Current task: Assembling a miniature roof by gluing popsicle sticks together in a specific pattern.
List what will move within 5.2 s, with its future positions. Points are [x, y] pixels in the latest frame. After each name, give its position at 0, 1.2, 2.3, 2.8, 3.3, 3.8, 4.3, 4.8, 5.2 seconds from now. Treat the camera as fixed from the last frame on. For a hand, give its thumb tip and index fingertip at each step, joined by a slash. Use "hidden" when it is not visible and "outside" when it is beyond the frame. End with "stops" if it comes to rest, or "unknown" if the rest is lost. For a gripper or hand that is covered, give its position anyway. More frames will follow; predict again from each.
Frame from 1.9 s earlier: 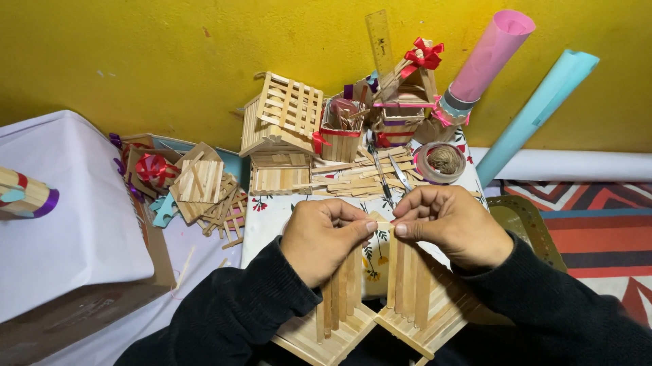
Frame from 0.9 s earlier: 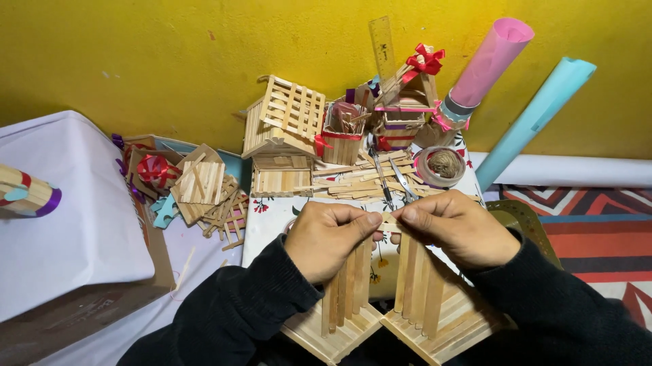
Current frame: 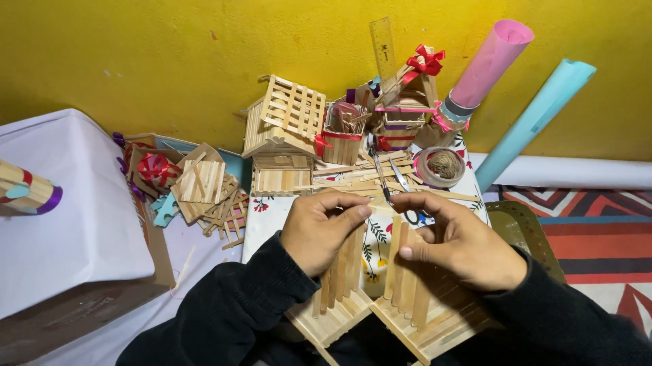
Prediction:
square popsicle-stick panel with open frame corner: [375, 299] [375, 281] [367, 286] [376, 247] [365, 236] [382, 297] [375, 292] [372, 297] [371, 301]
left hand: [367, 213]/[370, 204] [356, 211]/[376, 212] [340, 204]/[347, 200] [315, 199]/[326, 192] [397, 283]/[394, 262] [355, 229]/[364, 214] [357, 230]/[369, 208] [367, 232]/[378, 222] [370, 238]/[374, 231]
right hand: [405, 259]/[395, 206] [413, 202]/[398, 191] [387, 221]/[383, 213] [430, 215]/[424, 202] [396, 308]/[392, 266] [414, 240]/[418, 222] [381, 233]/[382, 214] [379, 235]/[382, 227] [382, 245]/[387, 238]

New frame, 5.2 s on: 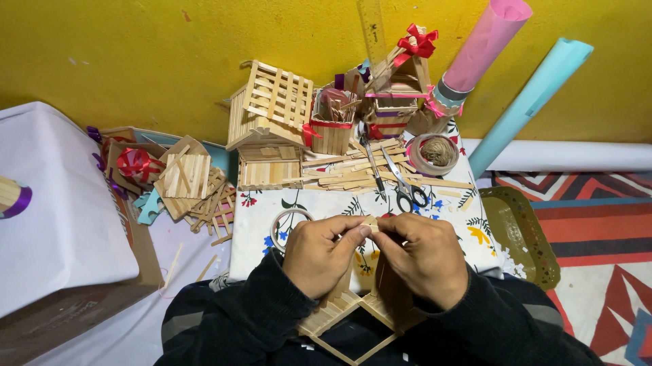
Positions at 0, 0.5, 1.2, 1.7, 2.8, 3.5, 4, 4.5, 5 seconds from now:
square popsicle-stick panel with open frame corner: [364, 295] [361, 296] [365, 308] [364, 308] [368, 315] [364, 302] [366, 301] [377, 302] [377, 303]
left hand: [362, 230]/[366, 222] [363, 233]/[366, 232] [353, 222]/[372, 220] [357, 226]/[367, 236] [360, 235]/[370, 235] [345, 223]/[359, 222] [370, 256]/[371, 234] [366, 240]/[372, 239] [367, 242]/[374, 241]
right hand: [374, 237]/[379, 229] [375, 238]/[377, 232] [383, 233]/[378, 220] [384, 231]/[377, 218] [379, 238]/[378, 227] [392, 230]/[381, 224] [392, 234]/[382, 227] [387, 242]/[379, 243] [384, 245]/[377, 243]

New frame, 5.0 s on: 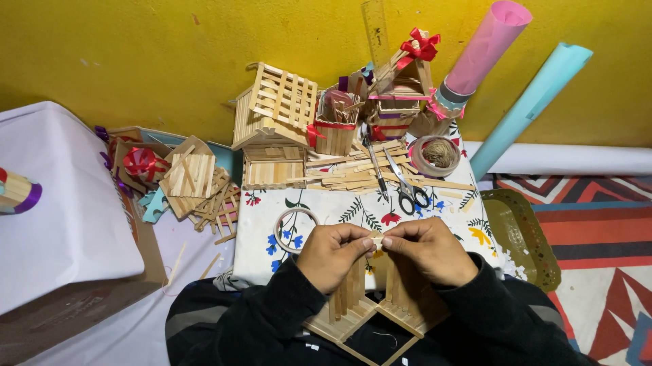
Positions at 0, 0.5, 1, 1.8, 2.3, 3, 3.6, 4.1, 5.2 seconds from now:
square popsicle-stick panel with open frame corner: [378, 302] [372, 299] [376, 280] [391, 307] [386, 309] [385, 310] [382, 317] [373, 268] [369, 222]
left hand: [369, 241]/[376, 240] [347, 231]/[362, 222] [369, 263]/[371, 244] [361, 241]/[371, 219] [355, 231]/[363, 221] [355, 231]/[359, 233] [353, 226]/[353, 228] [290, 192]/[299, 182] [302, 240]/[292, 223]
right hand: [385, 245]/[379, 242] [417, 261]/[404, 253] [454, 282]/[447, 260] [446, 240]/[433, 221] [399, 237]/[385, 225] [391, 241]/[387, 210] [390, 245]/[386, 211] [457, 298]/[453, 258] [415, 261]/[415, 258]

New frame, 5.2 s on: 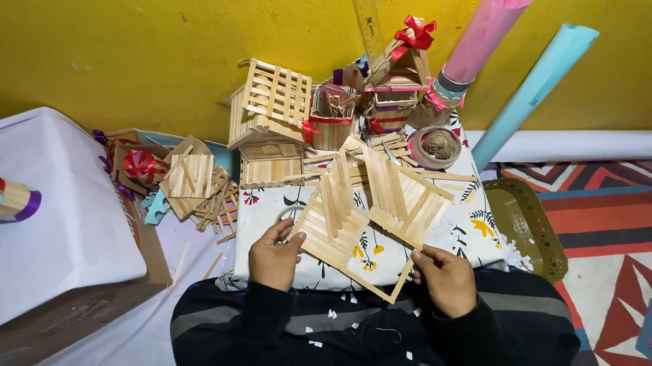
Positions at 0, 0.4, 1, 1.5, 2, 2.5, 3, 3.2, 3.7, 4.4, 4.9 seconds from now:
white tape roll: [295, 224] [295, 224] [295, 224] [295, 224] [285, 230] [218, 230] [313, 238] [319, 229] [322, 230] [328, 232] [340, 236]
black-handled steel scissors: [393, 159] [393, 159] [393, 159] [393, 159] [393, 159] [393, 159] [393, 159] [410, 180] [397, 175] [422, 161] [434, 235]
left hand: [301, 238]/[291, 221] [296, 230]/[286, 225] [291, 232]/[284, 222] [277, 243]/[275, 226] [267, 228]/[265, 227] [195, 240]/[169, 228] [291, 235]/[296, 209] [298, 234]/[300, 210] [301, 236]/[301, 214] [325, 249]/[313, 232] [349, 261]/[338, 258]
right hand: [416, 258]/[417, 254] [442, 250]/[438, 247] [473, 197]/[473, 184] [454, 197]/[454, 194] [453, 198]/[448, 191] [437, 213]/[433, 206] [428, 195]/[425, 187] [418, 191]/[427, 191] [425, 190]/[427, 195] [442, 171]/[444, 151] [434, 220]/[437, 219]

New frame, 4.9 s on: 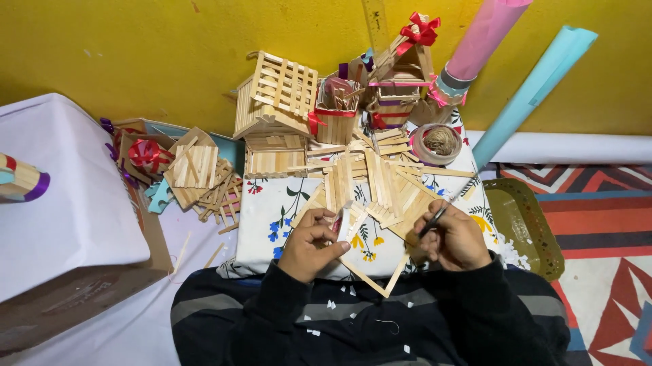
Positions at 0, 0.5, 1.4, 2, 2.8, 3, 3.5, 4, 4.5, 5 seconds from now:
white tape roll: [340, 225] [336, 232] [350, 257] [354, 276] [331, 273] [332, 273] [332, 275] [331, 275] [317, 269] [323, 272]
black-handled steel scissors: [432, 222] [422, 193] [405, 226] [418, 214] [385, 261] [385, 260] [385, 262] [385, 261] [385, 259] [380, 262]
left hand: [349, 248]/[338, 245] [348, 253]/[335, 253] [367, 283]/[349, 237] [363, 306]/[372, 255] [333, 302]/[353, 246] [335, 303]/[354, 248] [332, 306]/[354, 252] [331, 306]/[354, 252] [316, 299]/[337, 243] [325, 301]/[344, 243]
right hand: [433, 211]/[436, 211] [412, 222]/[411, 191] [384, 264]/[391, 213] [393, 242]/[399, 219] [385, 305]/[371, 266] [384, 302]/[373, 266] [385, 303]/[374, 271] [386, 303]/[373, 271] [382, 304]/[378, 262] [379, 302]/[374, 265]

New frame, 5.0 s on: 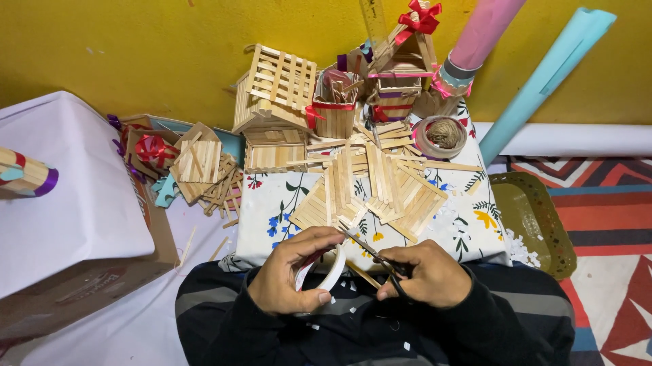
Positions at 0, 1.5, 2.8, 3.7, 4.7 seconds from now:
white tape roll: [320, 270] [287, 212] stops
black-handled steel scissors: [381, 259] [401, 227] [368, 230] [372, 236] [293, 181]
left hand: [323, 299]/[343, 240] [309, 226]/[284, 194] [366, 248]/[370, 238] [372, 248]/[368, 238] [332, 205]/[320, 196]
right hand: [380, 300]/[376, 261] [414, 253]/[426, 234] [377, 239]/[374, 235] [384, 225]/[393, 207] [424, 201]/[425, 191]

